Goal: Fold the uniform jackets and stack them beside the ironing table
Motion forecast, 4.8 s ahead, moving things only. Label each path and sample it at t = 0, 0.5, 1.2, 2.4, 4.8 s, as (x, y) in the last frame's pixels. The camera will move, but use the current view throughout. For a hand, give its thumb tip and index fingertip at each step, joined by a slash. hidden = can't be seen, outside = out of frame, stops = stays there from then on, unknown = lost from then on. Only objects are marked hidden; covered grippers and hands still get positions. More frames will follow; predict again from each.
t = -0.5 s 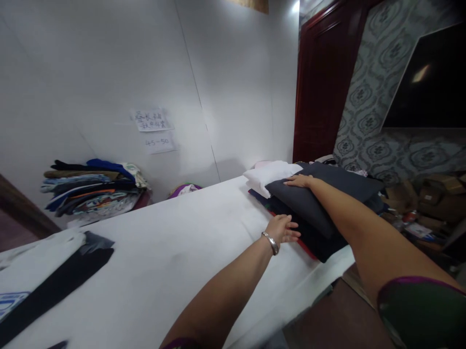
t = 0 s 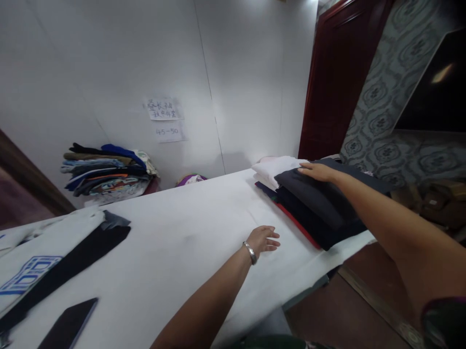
white jacket with blue denim panel: (40, 252) (40, 252) (40, 252) outside (194, 245)
left hand: (276, 228)/(274, 230) (266, 245)/(265, 248) (204, 262)/(207, 262) outside (163, 257)/(157, 255)
right hand: (298, 171)/(299, 165) (306, 175)/(305, 174) (275, 221)/(271, 216) (200, 291)/(189, 288) (257, 217)/(247, 220)

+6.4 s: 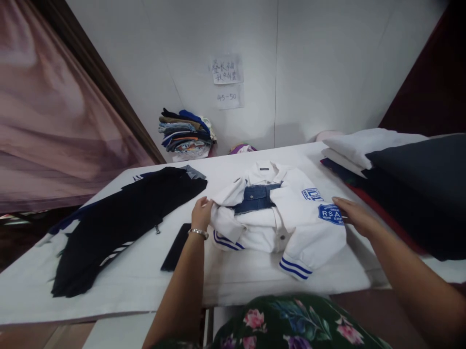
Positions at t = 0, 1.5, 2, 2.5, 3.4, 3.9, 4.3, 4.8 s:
white jacket with blue denim panel: (275, 213) (259, 182) (261, 188) (267, 188) (270, 206) (268, 214) stops
left hand: (213, 199)/(210, 197) (201, 141)/(194, 143) (224, 209)/(218, 205) (221, 207)/(219, 208) (220, 232)/(218, 237) (211, 242)/(202, 236) (242, 207)/(234, 198) (226, 194)/(223, 195)
right hand: (331, 200)/(329, 200) (328, 120)/(339, 117) (316, 213)/(317, 199) (332, 195)/(327, 184) (348, 229)/(350, 215) (355, 245)/(349, 231) (295, 207)/(296, 194) (307, 206)/(310, 196)

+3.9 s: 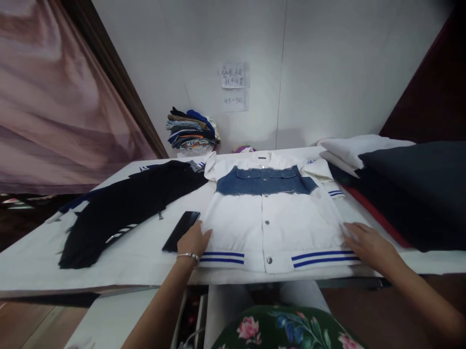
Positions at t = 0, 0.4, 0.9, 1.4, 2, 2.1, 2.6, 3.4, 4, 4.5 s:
white jacket with blue denim panel: (265, 206) (265, 204) (265, 204) (265, 204) (265, 204) (265, 204) (265, 202) (265, 195) (265, 185) (272, 199)
left hand: (210, 228)/(201, 223) (240, 198)/(234, 190) (227, 186)/(223, 188) (227, 182)/(219, 179) (227, 181)/(219, 179) (227, 181)/(219, 179) (227, 180)/(221, 179) (227, 180)/(219, 179) (228, 179)/(222, 174) unknown
right hand: (345, 236)/(340, 224) (291, 201)/(292, 190) (303, 202)/(306, 193) (302, 202)/(305, 194) (286, 185)/(289, 178) (288, 185)/(291, 178) (321, 179)/(321, 176) unknown

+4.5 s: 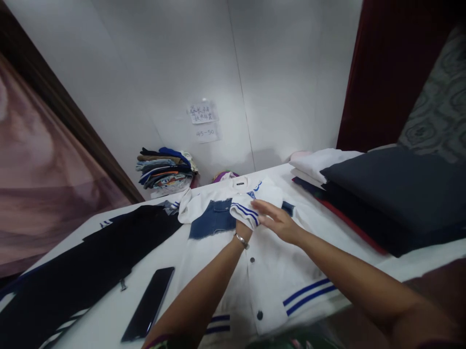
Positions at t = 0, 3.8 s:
right hand: (261, 217)/(254, 202) (258, 254)/(257, 234)

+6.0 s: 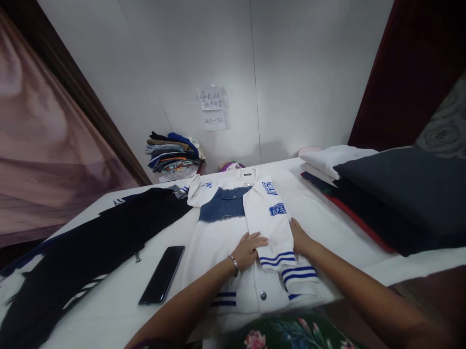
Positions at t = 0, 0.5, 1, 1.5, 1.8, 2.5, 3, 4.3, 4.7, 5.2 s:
left hand: (260, 252)/(270, 245) (284, 255)/(283, 239) (286, 258)/(285, 237) (285, 256)/(283, 239) (250, 198)/(253, 195) (245, 195)/(246, 194) (261, 203)/(254, 197) (313, 286)/(301, 257) (320, 294)/(304, 263) (318, 299)/(308, 270)

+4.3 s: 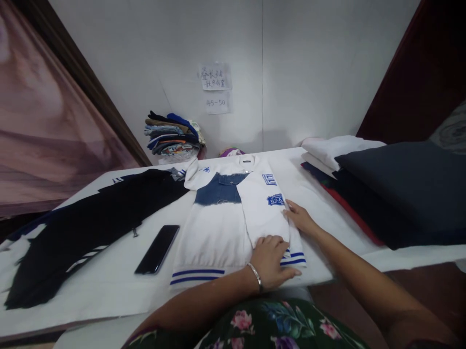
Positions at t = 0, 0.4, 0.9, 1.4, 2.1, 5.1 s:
left hand: (297, 270)/(289, 244) (302, 277)/(292, 249) (300, 281)/(294, 255) (300, 288)/(291, 258) (196, 194)/(195, 191) (203, 201)/(198, 206)
right hand: (284, 210)/(283, 199) (284, 216)/(287, 201) (286, 226)/(284, 212) (270, 236)/(268, 226) (263, 239)/(260, 224) (264, 238)/(262, 223)

